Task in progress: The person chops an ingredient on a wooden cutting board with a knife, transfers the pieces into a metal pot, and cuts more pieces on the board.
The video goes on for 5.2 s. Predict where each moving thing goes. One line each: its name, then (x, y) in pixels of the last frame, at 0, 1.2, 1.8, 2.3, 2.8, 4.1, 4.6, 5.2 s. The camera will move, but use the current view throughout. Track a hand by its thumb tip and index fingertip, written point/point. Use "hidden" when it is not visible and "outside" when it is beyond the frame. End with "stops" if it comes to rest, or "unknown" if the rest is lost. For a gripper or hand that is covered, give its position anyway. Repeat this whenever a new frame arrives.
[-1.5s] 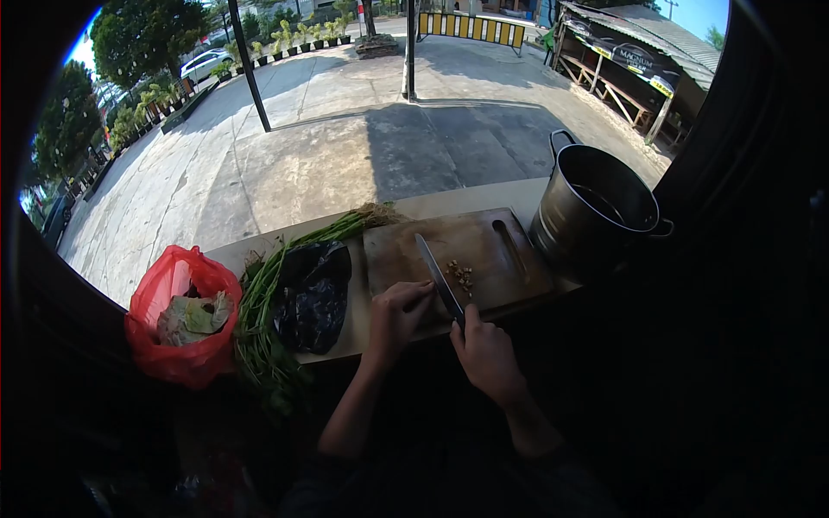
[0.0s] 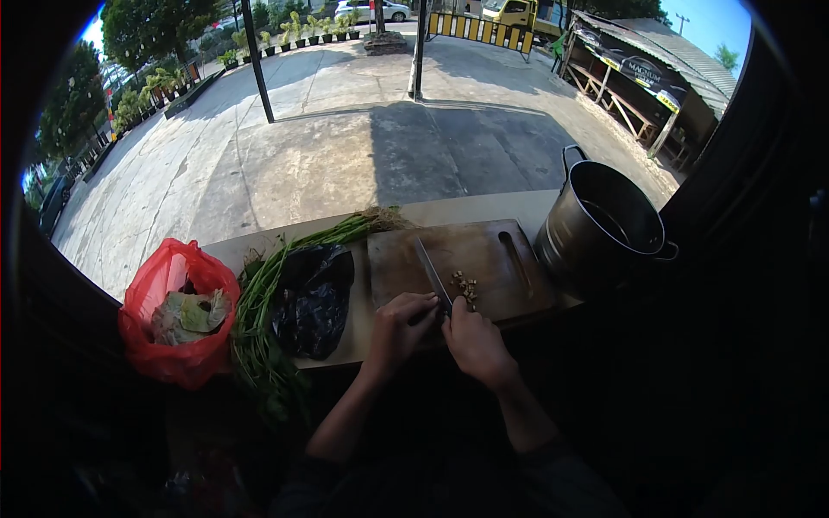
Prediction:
kitchen knife with black handle: (438, 282) (440, 294) (458, 280) (460, 276) (449, 278) (467, 274) (437, 293) (439, 289)
left hand: (435, 311)/(436, 297) (432, 315)/(427, 295) (433, 305)/(433, 283) (440, 298)/(436, 291) (304, 272)/(305, 260) (434, 293)/(437, 278) (418, 303)/(416, 285) (428, 300)/(425, 291)
right hand: (445, 318)/(460, 316) (450, 337)/(464, 329) (468, 310)/(473, 319) (470, 311)/(472, 323) (460, 314)/(460, 323) (469, 312)/(467, 321) (443, 324)/(455, 330) (448, 325)/(460, 329)

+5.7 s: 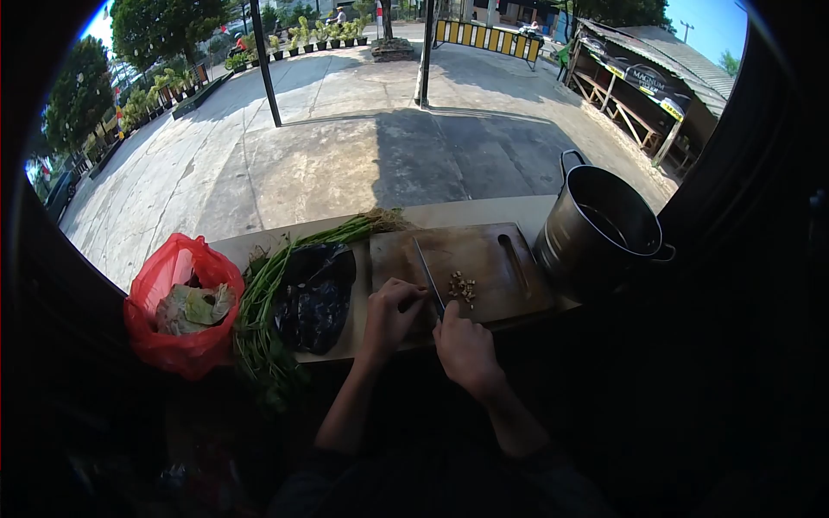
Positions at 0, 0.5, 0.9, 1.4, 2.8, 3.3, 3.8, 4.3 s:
left hand: (424, 299)/(423, 290) (420, 293)/(419, 285) (419, 293)/(417, 283) (411, 298)/(417, 285) (408, 298)/(413, 286) (405, 297)/(412, 288) stops

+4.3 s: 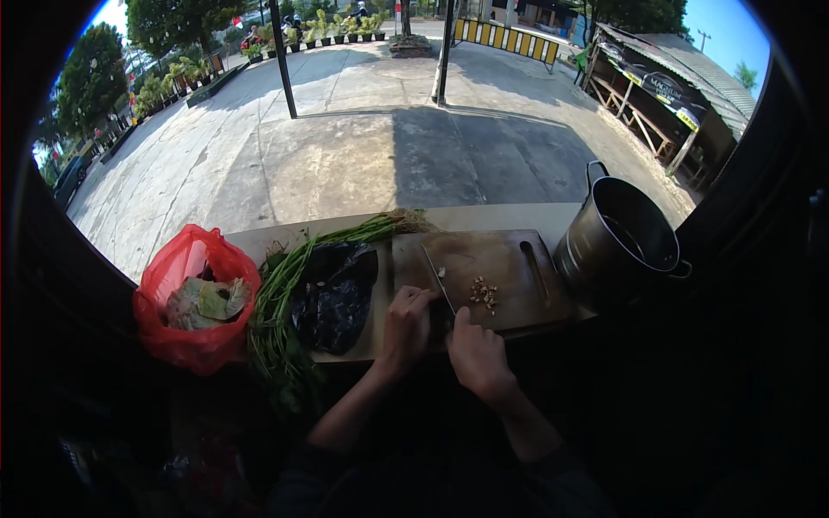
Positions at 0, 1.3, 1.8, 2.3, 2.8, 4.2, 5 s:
kitchen knife with black handle: (442, 286) (450, 303) (473, 305) (466, 297) (469, 291) (464, 290) (461, 278)
left hand: (426, 306)/(433, 295) (447, 302)/(447, 288) (441, 304)/(443, 293) (440, 317)/(443, 304) (455, 308)/(453, 302) stops
right hand: (456, 333)/(463, 323) (476, 341)/(488, 327) (485, 333)/(500, 325) (474, 334)/(487, 332) (472, 328)/(487, 323) (473, 330)/(486, 319) (474, 308)/(486, 302)

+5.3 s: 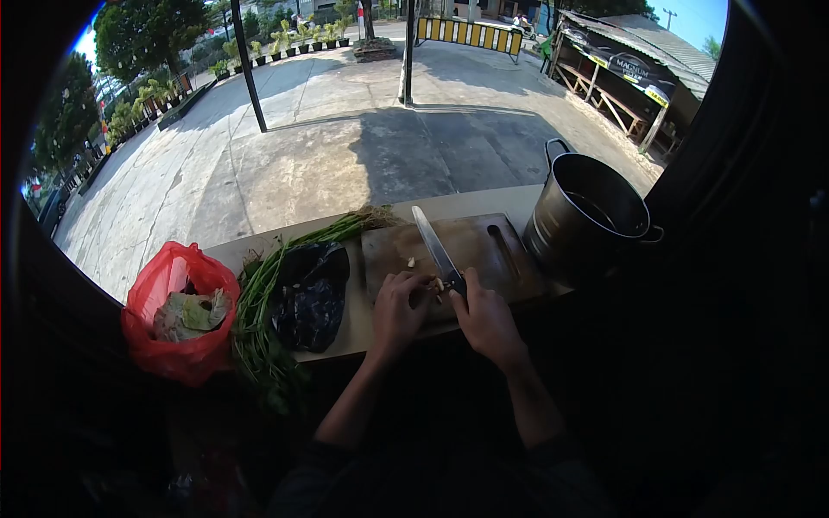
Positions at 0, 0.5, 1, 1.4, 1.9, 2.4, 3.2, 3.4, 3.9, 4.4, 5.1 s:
kitchen knife with black handle: (440, 255) (447, 264) (439, 271) (436, 277) (439, 277) (438, 275) (438, 275) (437, 274) (432, 262) (435, 273) (438, 265)
right hand: (453, 293)/(466, 287) (457, 301)/(470, 299) (444, 309)/(458, 302) (441, 315)/(456, 305) (443, 312)/(458, 307) (446, 309)/(459, 301) (447, 311)/(459, 301) (445, 320)/(456, 308) (447, 301)/(455, 289) (442, 319)/(454, 308) (447, 302)/(461, 295)

